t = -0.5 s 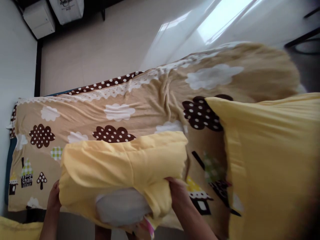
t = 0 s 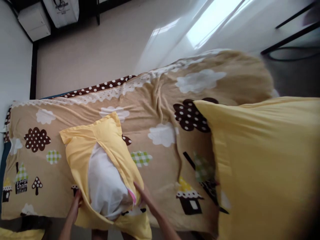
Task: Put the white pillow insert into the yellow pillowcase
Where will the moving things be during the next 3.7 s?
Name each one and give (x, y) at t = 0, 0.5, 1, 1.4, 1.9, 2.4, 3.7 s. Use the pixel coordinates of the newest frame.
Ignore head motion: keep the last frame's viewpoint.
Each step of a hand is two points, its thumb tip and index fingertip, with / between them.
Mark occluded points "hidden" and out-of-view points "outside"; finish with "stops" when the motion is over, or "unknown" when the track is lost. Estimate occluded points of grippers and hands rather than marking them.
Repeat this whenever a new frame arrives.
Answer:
yellow pillowcase with carrot and rabbit prints: (102, 170) (99, 153) (96, 154) (99, 172) (97, 173) (97, 176) (123, 168)
white pillow insert: (105, 183) (93, 166) (94, 157) (100, 181) (96, 177) (96, 177) (103, 224)
right hand: (132, 177)/(129, 177) (131, 165)/(132, 164) (120, 185)/(120, 183) unknown

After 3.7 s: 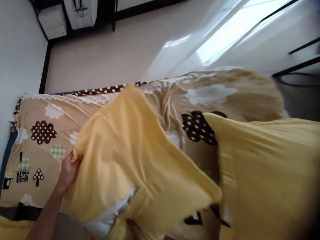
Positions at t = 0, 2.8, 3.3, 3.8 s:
yellow pillowcase with carrot and rabbit prints: (130, 167) (111, 174) (111, 168) (111, 162)
white pillow insert: (109, 217) (104, 172) hidden hidden
left hand: (80, 156)/(79, 150) (51, 179)/(50, 176) unknown
right hand: (133, 210)/(129, 206) (159, 207)/(156, 211) unknown

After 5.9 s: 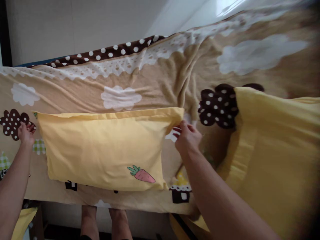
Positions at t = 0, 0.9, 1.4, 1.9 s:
left hand: (24, 121)/(28, 123) (67, 161)/(63, 152) unknown
right hand: (179, 119)/(175, 124) (125, 163)/(127, 150) (184, 158)/(192, 146) (129, 138)/(129, 127)

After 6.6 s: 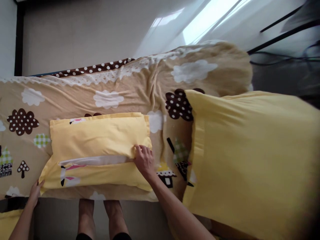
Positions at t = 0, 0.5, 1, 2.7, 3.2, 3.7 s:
yellow pillowcase with carrot and rabbit prints: (99, 152) (101, 151) (101, 148) (127, 142) (128, 133) (106, 144)
left hand: (44, 180)/(45, 179) (54, 146)/(53, 146) unknown
right hand: (138, 154)/(134, 147) (150, 141)/(148, 144) (151, 144)/(150, 146) (175, 121)/(168, 118) (144, 125)/(136, 126) (150, 118)/(151, 121)

